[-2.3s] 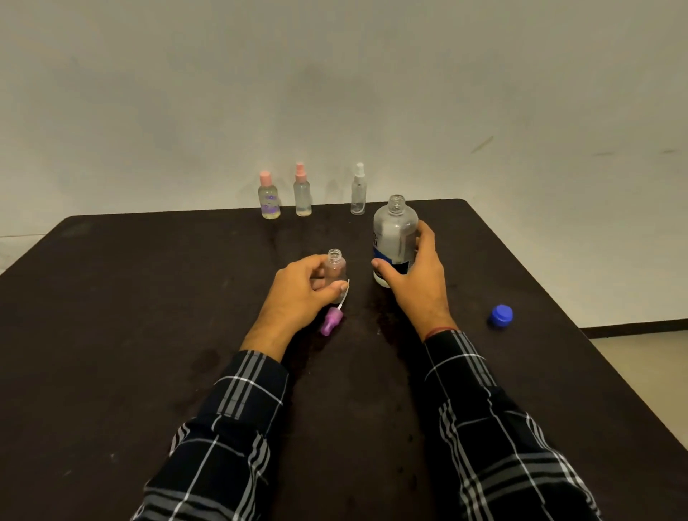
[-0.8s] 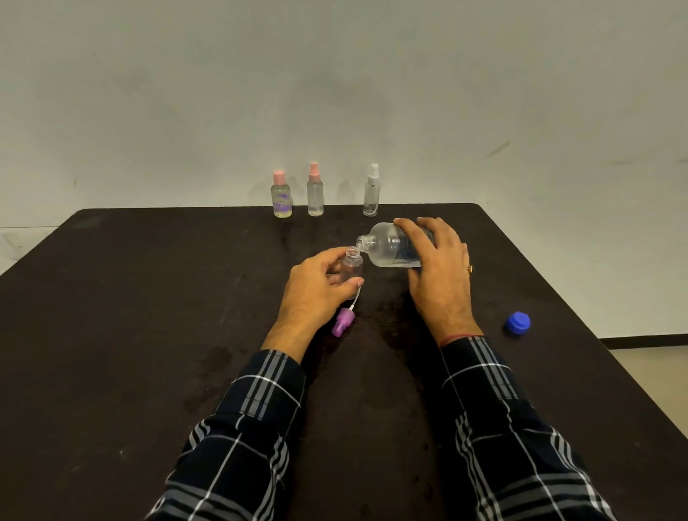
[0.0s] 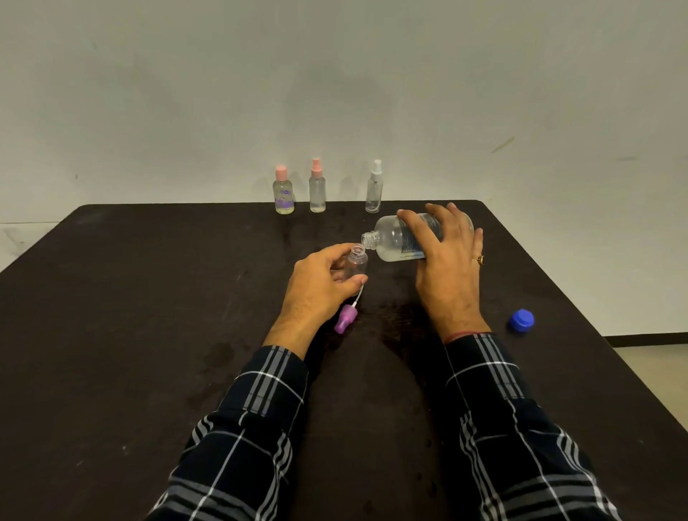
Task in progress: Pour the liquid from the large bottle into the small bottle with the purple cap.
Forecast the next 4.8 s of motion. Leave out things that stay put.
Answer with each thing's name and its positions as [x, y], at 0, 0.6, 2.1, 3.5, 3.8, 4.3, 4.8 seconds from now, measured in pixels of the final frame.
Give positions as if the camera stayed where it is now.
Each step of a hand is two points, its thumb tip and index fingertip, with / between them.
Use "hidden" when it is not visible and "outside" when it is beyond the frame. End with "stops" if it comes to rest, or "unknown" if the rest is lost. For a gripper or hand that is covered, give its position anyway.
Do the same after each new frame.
right hand: [432, 257]/[407, 210] [434, 258]/[408, 209] [436, 255]/[406, 206] [435, 256]/[407, 206] [436, 257]/[407, 207] [435, 257]/[407, 208] [412, 262]/[420, 210]

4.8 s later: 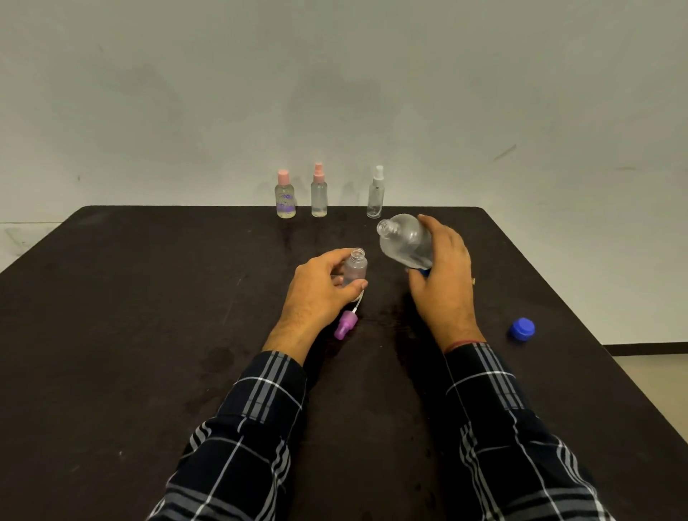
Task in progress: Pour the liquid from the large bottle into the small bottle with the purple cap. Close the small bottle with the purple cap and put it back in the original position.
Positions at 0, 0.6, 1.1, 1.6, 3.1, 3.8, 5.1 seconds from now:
small clear purple-tinted bottle: [356, 272] [351, 270] [341, 268] [341, 268] [356, 276] stops
purple spray cap with tube: [346, 323] [346, 323] [347, 325] [354, 314] [366, 249] [361, 247] [373, 254]
left hand: [366, 285]/[359, 248] [360, 284]/[353, 250] [350, 280]/[342, 245] [350, 280]/[342, 244] [364, 288]/[364, 252] [366, 286]/[364, 258] [368, 286]/[372, 258]
right hand: [412, 269]/[421, 217] [425, 234]/[462, 220] [342, 340]/[333, 312] [354, 329]/[341, 301] [366, 261]/[365, 231] [368, 262]/[372, 232] [362, 259]/[364, 247]

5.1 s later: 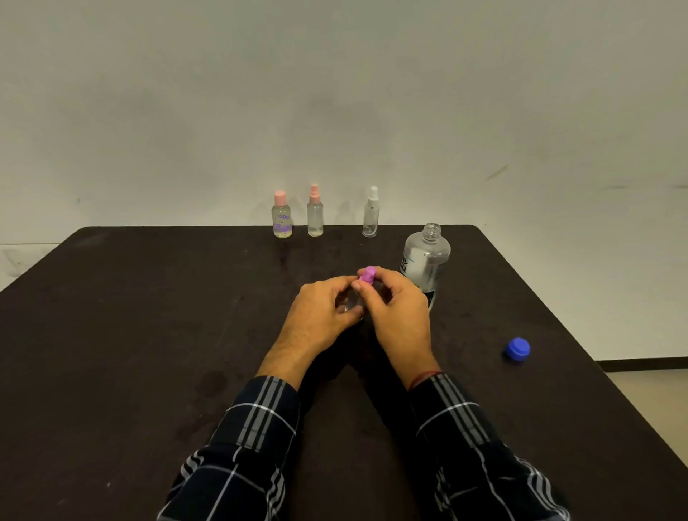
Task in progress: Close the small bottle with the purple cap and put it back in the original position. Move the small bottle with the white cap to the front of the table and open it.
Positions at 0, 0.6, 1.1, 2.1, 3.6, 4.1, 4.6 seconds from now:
large clear bottle with blue label: [423, 267] [419, 269] [418, 267] [418, 265] [419, 290] stops
small clear purple-tinted bottle: [355, 300] [351, 290] [339, 235] hidden [348, 220] stops
purple spray cap with tube: [368, 276] [356, 261] [343, 208] hidden [349, 193] stops
small clear colourless bottle: [371, 218] [371, 218] [371, 218] [371, 218] [337, 329] stops
white spray cap with tube: [373, 193] [373, 193] [373, 193] [373, 193] [338, 299] stops
left hand: [363, 307]/[367, 279] [359, 300]/[357, 276] [349, 238]/[334, 220] [362, 208]/[354, 175] [344, 344]/[336, 303] [344, 342]/[345, 317] [343, 341]/[341, 312]
right hand: [357, 281]/[358, 269] [393, 282]/[422, 256] [391, 290]/[421, 261] [388, 295]/[417, 273] [374, 334]/[388, 315] [325, 307]/[337, 304] [328, 303]/[344, 297]

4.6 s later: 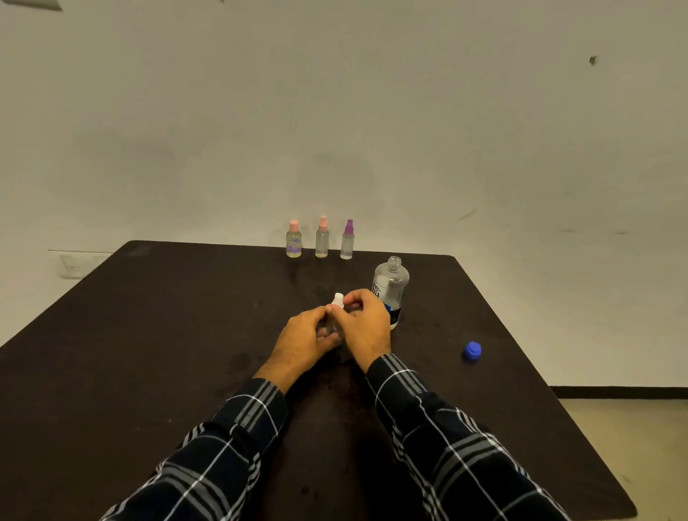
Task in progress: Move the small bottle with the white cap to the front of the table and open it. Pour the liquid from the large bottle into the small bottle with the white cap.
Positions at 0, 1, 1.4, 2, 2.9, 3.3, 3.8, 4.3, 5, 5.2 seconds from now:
white spray cap with tube: [338, 302] [338, 299] [340, 298] [356, 264] [350, 333] stops
right hand: [331, 304]/[342, 300] [334, 308]/[347, 283] [332, 304]/[343, 299] [352, 269]/[353, 259] [391, 293]/[425, 279] [373, 310]/[389, 274] [379, 313]/[371, 280] [382, 309]/[369, 274] [384, 304]/[368, 268] [383, 302]/[367, 266]

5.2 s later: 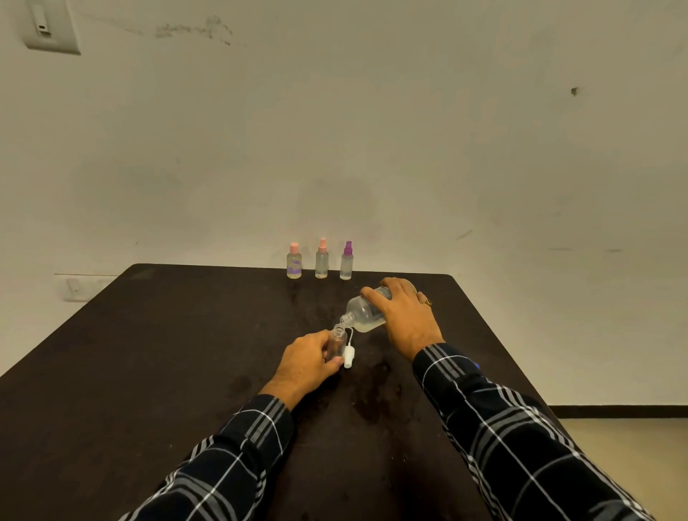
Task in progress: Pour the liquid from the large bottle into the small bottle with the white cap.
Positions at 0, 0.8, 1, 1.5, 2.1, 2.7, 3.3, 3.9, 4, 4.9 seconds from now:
large clear bottle with blue label: [377, 307] [377, 307] [377, 306] [376, 305] [377, 305] [376, 304] [376, 305] [375, 305] [376, 304] [395, 321]
right hand: [382, 323]/[365, 288] [382, 322]/[364, 287] [382, 321]/[365, 287] [382, 320]/[364, 286] [382, 321]/[364, 286] [383, 320]/[363, 285] [381, 320]/[363, 285] [381, 320]/[363, 286] [383, 320]/[363, 286] [380, 333]/[402, 310]

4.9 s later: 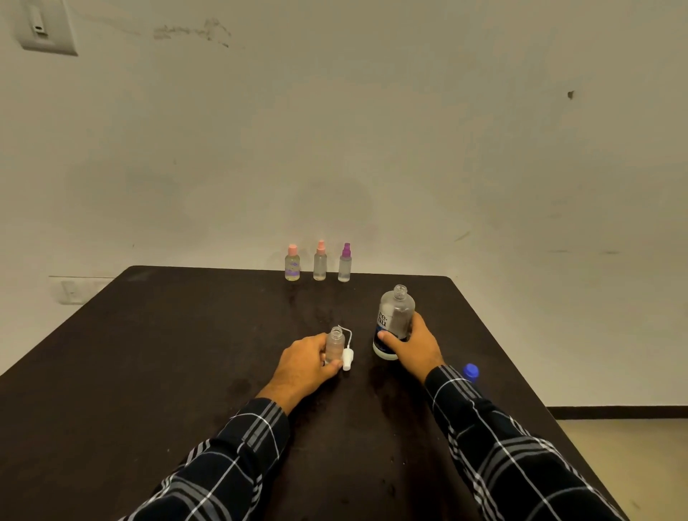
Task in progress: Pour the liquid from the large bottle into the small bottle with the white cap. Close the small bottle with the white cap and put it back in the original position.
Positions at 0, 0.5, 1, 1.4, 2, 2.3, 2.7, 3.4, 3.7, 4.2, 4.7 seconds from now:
white spray cap with tube: [347, 358] [345, 360] [372, 339] [385, 323] [337, 324] stops
right hand: [379, 336]/[400, 312] [339, 370]/[342, 345] [373, 344]/[371, 325] [392, 343]/[385, 309] [340, 327]/[332, 310] [342, 327]/[332, 320] [342, 326]/[332, 317] [339, 334]/[327, 327] [325, 334]/[343, 330] stops

